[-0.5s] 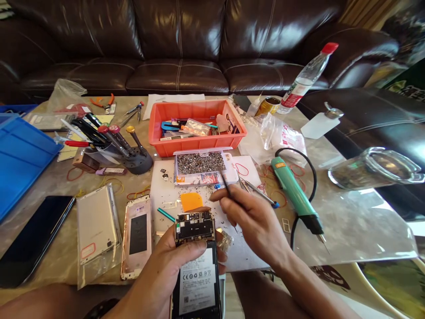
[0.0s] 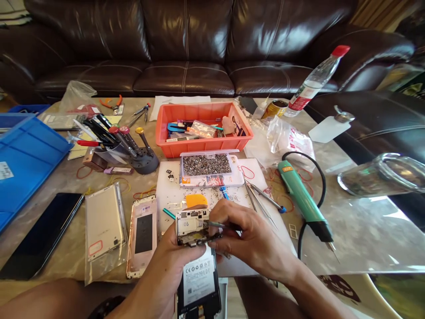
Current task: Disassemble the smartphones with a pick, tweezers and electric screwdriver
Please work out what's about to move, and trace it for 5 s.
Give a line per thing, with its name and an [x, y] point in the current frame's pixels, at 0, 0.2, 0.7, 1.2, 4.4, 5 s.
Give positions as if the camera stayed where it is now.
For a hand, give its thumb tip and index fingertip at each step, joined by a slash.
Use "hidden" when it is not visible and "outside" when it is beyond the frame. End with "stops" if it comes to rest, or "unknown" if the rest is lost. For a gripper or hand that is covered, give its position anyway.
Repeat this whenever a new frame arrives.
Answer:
opened smartphone with exposed battery: [197, 264] [197, 262] [195, 256] [202, 268] hidden [170, 269]
black phone motherboard: [197, 237] [199, 239] [197, 239] [206, 215] hidden hidden
thin dark pry tool: [218, 225] [227, 239] [222, 238] [236, 207] hidden hidden
left hand: [216, 245]/[208, 219] [218, 245]/[209, 217] [219, 236]/[206, 198] [215, 236]/[214, 214] unknown
right hand: [208, 241]/[214, 238] [213, 239]/[218, 244] [219, 228]/[217, 238] [220, 216]/[220, 214] [135, 144]/[149, 139] [188, 209]/[186, 207]

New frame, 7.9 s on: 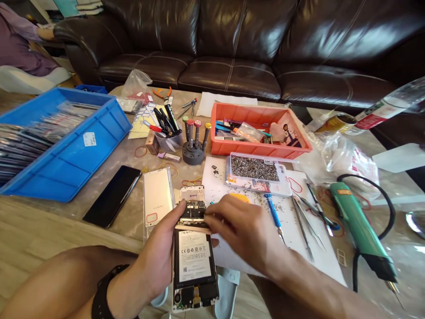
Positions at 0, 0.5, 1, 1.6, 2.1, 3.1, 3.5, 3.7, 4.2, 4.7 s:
opened smartphone with exposed battery: [194, 255] [189, 258] [192, 259] [142, 241] [144, 244] [174, 247] [173, 259] [169, 265] [182, 254] [196, 254]
pink phone back cover: [193, 195] [193, 195] [193, 195] [193, 195] [203, 214] [239, 215] [184, 228] [186, 227] [192, 230] [201, 240]
left hand: [187, 204]/[205, 207] [188, 214]/[204, 217] [183, 202]/[203, 209] [149, 209]/[159, 206] [149, 213]/[160, 203] [178, 212]/[188, 213] [163, 193]/[187, 207] [163, 194]/[188, 212] [171, 193]/[195, 212] [193, 207]/[209, 207]
right hand: [209, 214]/[208, 217] [224, 202]/[225, 201] [202, 224]/[199, 230] [205, 224]/[211, 236] [214, 218]/[212, 220] [263, 254]/[257, 223] [186, 268]/[166, 251] [183, 273]/[164, 255] [182, 284]/[160, 268] [197, 314]/[178, 286]

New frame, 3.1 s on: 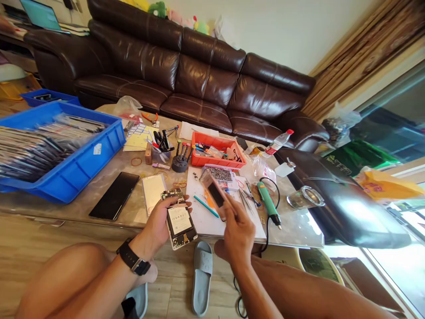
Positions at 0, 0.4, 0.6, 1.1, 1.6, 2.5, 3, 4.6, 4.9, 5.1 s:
opened smartphone with exposed battery: [179, 219] [181, 222] [179, 224] [188, 214] [196, 213] [207, 240] [267, 241] [353, 248] [317, 252] [269, 251]
pink phone back cover: [215, 194] [187, 202] [187, 203] [189, 208] [195, 212] [204, 237] [258, 238] [342, 245] [305, 248] [262, 249]
clear plastic sleeve: hidden hidden hidden hidden hidden hidden hidden [250, 179] [190, 203] [190, 206]
left hand: [180, 198]/[187, 197] [171, 186]/[189, 190] [171, 186]/[190, 192] [176, 185]/[193, 193] [192, 190]/[200, 190] [209, 217]/[209, 206] [262, 210]/[264, 210] [238, 184]/[241, 182] [187, 219]/[187, 228] [192, 218]/[190, 222]
right hand: [227, 203]/[224, 194] [193, 217]/[185, 205] [190, 221]/[181, 211] [190, 228]/[181, 216] [198, 244]/[189, 226] [209, 239]/[198, 239] [282, 237]/[259, 237] [358, 241]/[329, 241] [316, 252]/[298, 244] [272, 245]/[262, 254]

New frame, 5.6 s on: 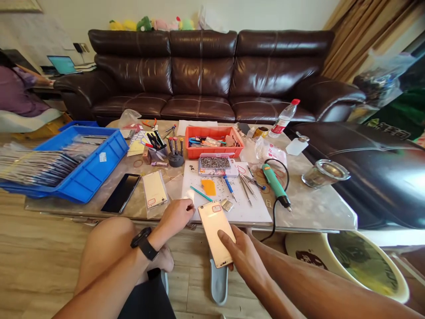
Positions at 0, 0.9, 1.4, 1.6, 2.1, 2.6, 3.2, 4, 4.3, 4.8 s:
opened smartphone with exposed battery: [218, 233] [216, 236] [214, 234] [210, 234] [190, 211] [181, 200] [154, 190] [153, 189] [149, 191] [125, 197]
pink phone back cover: [218, 233] [216, 236] [214, 234] [210, 234] [190, 211] [181, 200] [154, 190] [153, 189] [149, 191] hidden
gold phone in plastic sleeve: [155, 189] [155, 189] [155, 189] [155, 189] [155, 189] [155, 189] hidden hidden [158, 211] [124, 197]
clear plastic sleeve: [187, 198] [204, 200] [205, 213] [202, 215] [186, 205] [181, 200] [154, 192] [154, 191] [151, 196] [119, 183]
left hand: [196, 210]/[192, 209] [205, 210]/[204, 212] [210, 229]/[212, 236] [204, 227]/[204, 234] [191, 221]/[191, 228] [184, 219]/[186, 225] [141, 198]/[142, 194] [141, 220]/[150, 198] [139, 216]/[145, 193] [132, 197]/[135, 194]
right hand: [216, 228]/[216, 236] [216, 231]/[219, 240] [214, 229]/[218, 237] [216, 239]/[212, 235] [198, 222]/[197, 211] [179, 217]/[180, 217] [149, 198]/[155, 199] [153, 195]/[163, 196] [147, 193]/[152, 200] [175, 174]/[179, 170]

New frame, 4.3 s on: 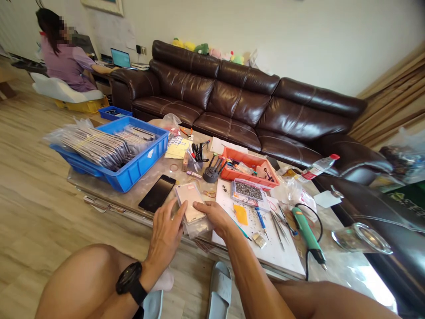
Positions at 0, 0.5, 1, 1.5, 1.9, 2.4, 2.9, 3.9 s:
opened smartphone with exposed battery: [190, 201] [172, 202] [169, 207] [174, 214] [177, 217] [179, 228] [180, 238] [172, 250]
gold phone in plastic sleeve: [197, 225] [172, 202] [168, 207] [173, 214] [176, 218] [178, 228] [179, 239] [171, 250]
clear plastic sleeve: [191, 206] [170, 186] [160, 183] [167, 187] [173, 187] [181, 197] [189, 207] [196, 236]
rubber band: hidden [209, 193] [206, 192] [203, 189] [192, 207] [184, 216] [194, 212] [179, 235]
left hand: [173, 223]/[185, 202] [181, 204]/[179, 200] [176, 202]/[172, 196] [179, 203]/[178, 200] [184, 210]/[184, 201] unknown
right hand: [190, 203]/[189, 211] [210, 189]/[212, 186] [205, 187]/[208, 183] [200, 185]/[200, 185] [188, 201]/[191, 204] [192, 213]/[177, 197] [200, 202]/[207, 209] [191, 206]/[185, 202]

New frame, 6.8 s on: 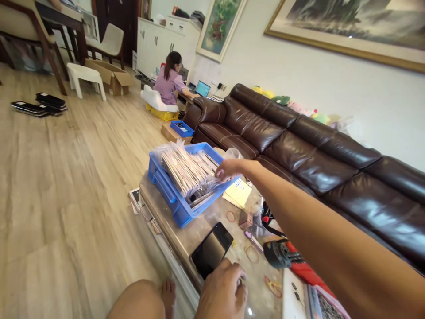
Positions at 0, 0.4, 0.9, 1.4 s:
left hand: [239, 287]/[247, 281] [243, 293]/[252, 288] [228, 269]/[232, 266] [216, 267]/[213, 242]
right hand: [213, 178]/[213, 175] [214, 180]/[214, 177] outside outside

